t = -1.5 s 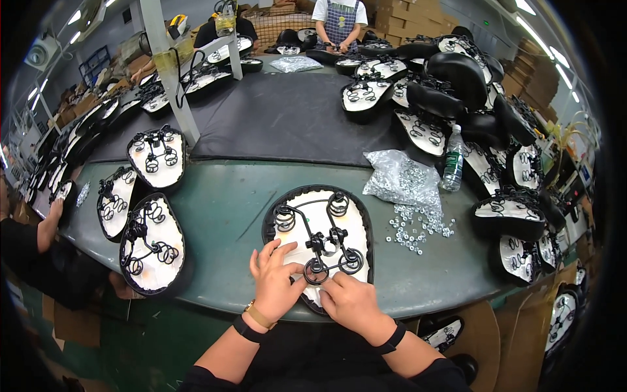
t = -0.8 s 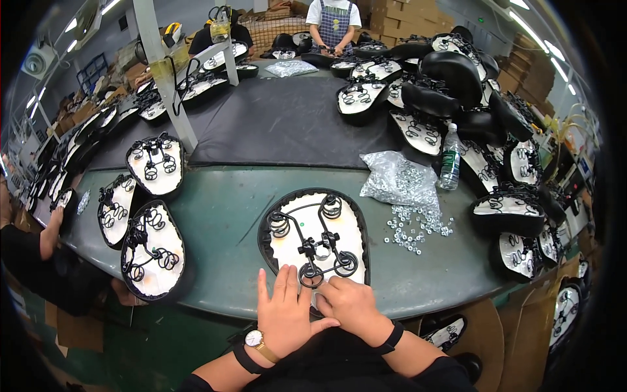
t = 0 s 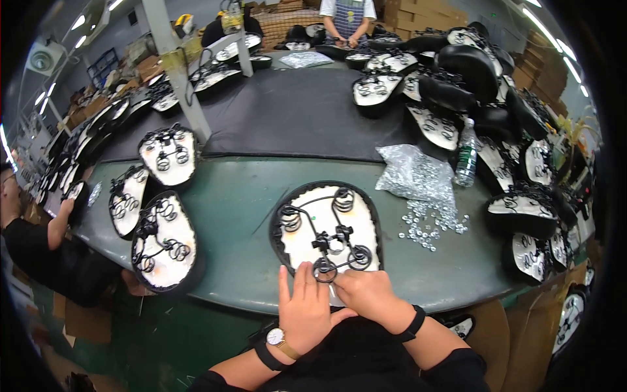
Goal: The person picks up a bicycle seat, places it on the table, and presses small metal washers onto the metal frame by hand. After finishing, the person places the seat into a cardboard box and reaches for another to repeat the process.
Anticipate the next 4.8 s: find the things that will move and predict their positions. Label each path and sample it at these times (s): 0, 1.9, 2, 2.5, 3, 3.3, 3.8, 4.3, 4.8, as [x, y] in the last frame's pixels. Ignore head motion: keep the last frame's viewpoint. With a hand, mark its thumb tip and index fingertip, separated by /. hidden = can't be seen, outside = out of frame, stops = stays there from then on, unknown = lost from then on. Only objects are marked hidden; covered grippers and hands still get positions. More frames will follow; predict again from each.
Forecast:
left hand: [356, 309]/[320, 274] [334, 301]/[324, 271] [334, 302]/[323, 271] [335, 305]/[327, 274] [343, 313]/[321, 275] [347, 320]/[321, 273] [343, 316]/[321, 273] [337, 319]/[315, 284] [335, 316]/[331, 287]

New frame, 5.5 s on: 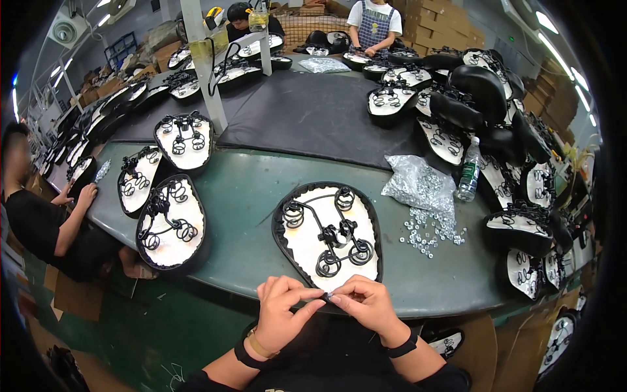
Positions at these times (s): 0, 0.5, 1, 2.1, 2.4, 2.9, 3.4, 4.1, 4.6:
small silver metal washer: [327, 296] [314, 276] [320, 265] hidden hidden hidden hidden hidden hidden
left hand: [322, 305]/[321, 296] [310, 280]/[309, 274] [317, 273]/[318, 266] [335, 314]/[320, 273] [354, 316]/[316, 274] [350, 310]/[322, 265] [333, 306]/[316, 263] [328, 304]/[318, 268] [205, 263]/[195, 254]
right hand: [332, 298]/[332, 295] [338, 285]/[339, 280] [336, 279]/[332, 272] [333, 281]/[334, 278] [331, 281]/[336, 283] [332, 282]/[337, 282] [335, 283]/[330, 272] [375, 271]/[375, 250] [365, 278]/[363, 271]

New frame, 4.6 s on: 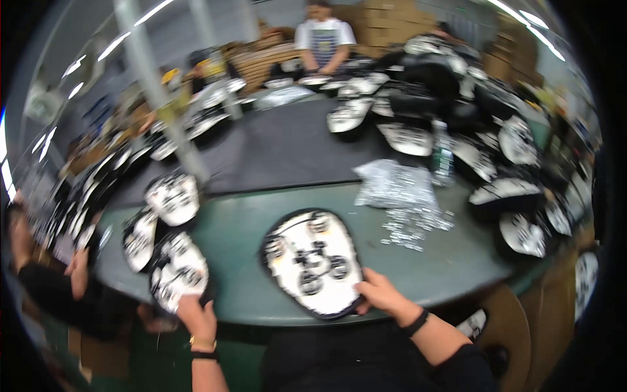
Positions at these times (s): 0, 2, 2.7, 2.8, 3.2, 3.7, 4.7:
black bicycle seat with white underside and springs: [180, 272] [308, 262] [311, 264] [311, 264] [307, 264] [300, 261] [286, 257]
small silver metal washer: hidden [403, 256] [373, 285] [360, 288] [347, 290] hidden hidden
left hand: [210, 304]/[198, 297] [328, 323]/[331, 310] [344, 326]/[334, 294] [351, 323]/[337, 287] [338, 322]/[333, 286] [331, 320]/[328, 286] [316, 313]/[307, 284]
right hand: [354, 286]/[352, 280] [405, 261]/[407, 257] [380, 286]/[380, 279] [368, 291]/[367, 283] [352, 290]/[349, 283] [335, 287]/[333, 277] [314, 308]/[315, 283]

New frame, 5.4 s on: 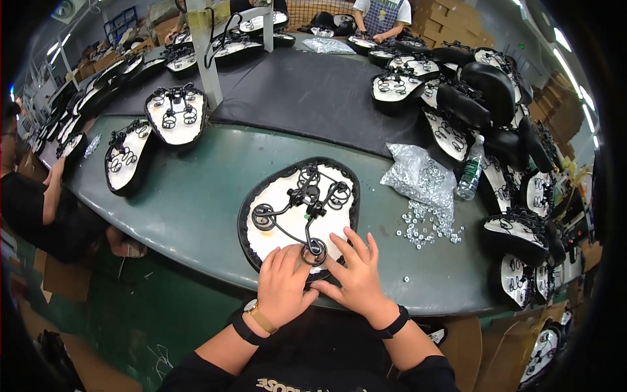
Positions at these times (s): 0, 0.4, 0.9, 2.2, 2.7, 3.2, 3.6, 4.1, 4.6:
black bicycle seat with white underside and springs: [299, 218] [300, 218] [298, 219] [335, 232] stops
small silver metal washer: [407, 279] [407, 279] [407, 279] [301, 286] [303, 259] hidden hidden hidden hidden
left hand: [314, 287]/[315, 253] [312, 287]/[311, 250] [263, 284]/[260, 268] [296, 292]/[297, 283] [298, 265]/[300, 257] [302, 260]/[302, 253] [301, 263]/[299, 255] [297, 278]/[300, 258] [297, 273]/[301, 256]
right hand: [314, 285]/[324, 256] [317, 283]/[321, 263] [404, 278]/[409, 266] [325, 295]/[320, 287] [325, 274]/[322, 266] [322, 277]/[317, 267] [322, 278]/[318, 270] [321, 277]/[321, 272] [317, 279]/[320, 274]

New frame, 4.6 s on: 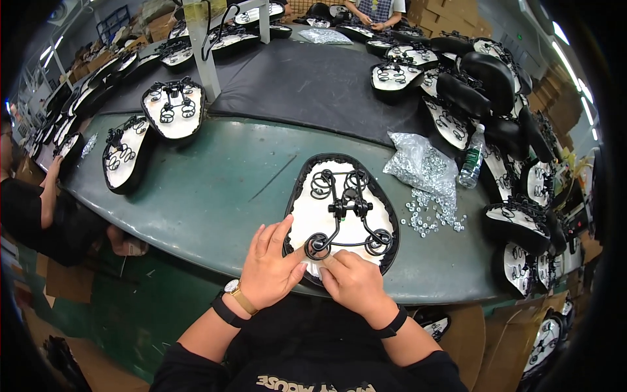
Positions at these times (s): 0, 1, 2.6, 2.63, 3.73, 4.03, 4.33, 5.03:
black bicycle seat with white underside and springs: [341, 220] [339, 220] [341, 220] [341, 219] [326, 231] [329, 236] [332, 239] [357, 222]
small silver metal washer: hidden hidden hidden hidden hidden [419, 232] [411, 261] [400, 278]
left hand: [303, 264]/[308, 247] [305, 263]/[304, 250] [302, 266]/[298, 253] [303, 265]/[297, 253] [279, 277]/[282, 260] [353, 302]/[341, 295] [288, 285]/[272, 273] [328, 279]/[320, 268]
right hand: [324, 270]/[327, 265] [323, 272]/[323, 263] [326, 276]/[326, 261] [327, 275]/[329, 262] [410, 264]/[416, 246] [410, 258]/[418, 235] [409, 267]/[414, 256] [403, 282]/[403, 278]

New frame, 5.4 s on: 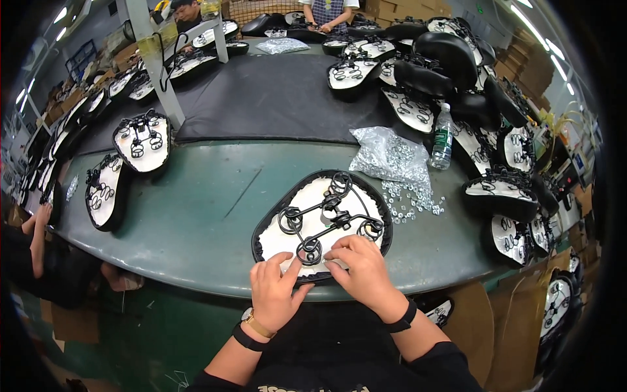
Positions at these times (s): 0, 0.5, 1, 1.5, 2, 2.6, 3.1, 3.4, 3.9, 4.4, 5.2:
black bicycle seat with white underside and springs: [323, 226] [323, 226] [323, 226] [320, 216] [320, 217] [325, 215] [316, 237] [317, 240] [331, 230] stops
small silver metal washer: hidden hidden hidden hidden hidden hidden [390, 215] [387, 251] [354, 292] [326, 296] [320, 293]
left hand: [307, 287]/[301, 256] [311, 285]/[315, 258] [309, 286]/[313, 258] [297, 270]/[300, 243] [301, 274]/[297, 247] [265, 263]/[265, 241] [351, 309]/[338, 309] [303, 317]/[299, 303] [336, 311]/[335, 296] [318, 302]/[320, 298] [318, 302]/[316, 295]
right hand: [330, 265]/[331, 258] [328, 257]/[324, 248] [330, 267]/[328, 254] [305, 277]/[311, 238] [303, 281]/[310, 245] [339, 273]/[335, 264] [387, 243]/[390, 220] [391, 260]/[390, 251] [355, 296]/[357, 290] [327, 295]/[322, 297] [322, 294]/[318, 299]

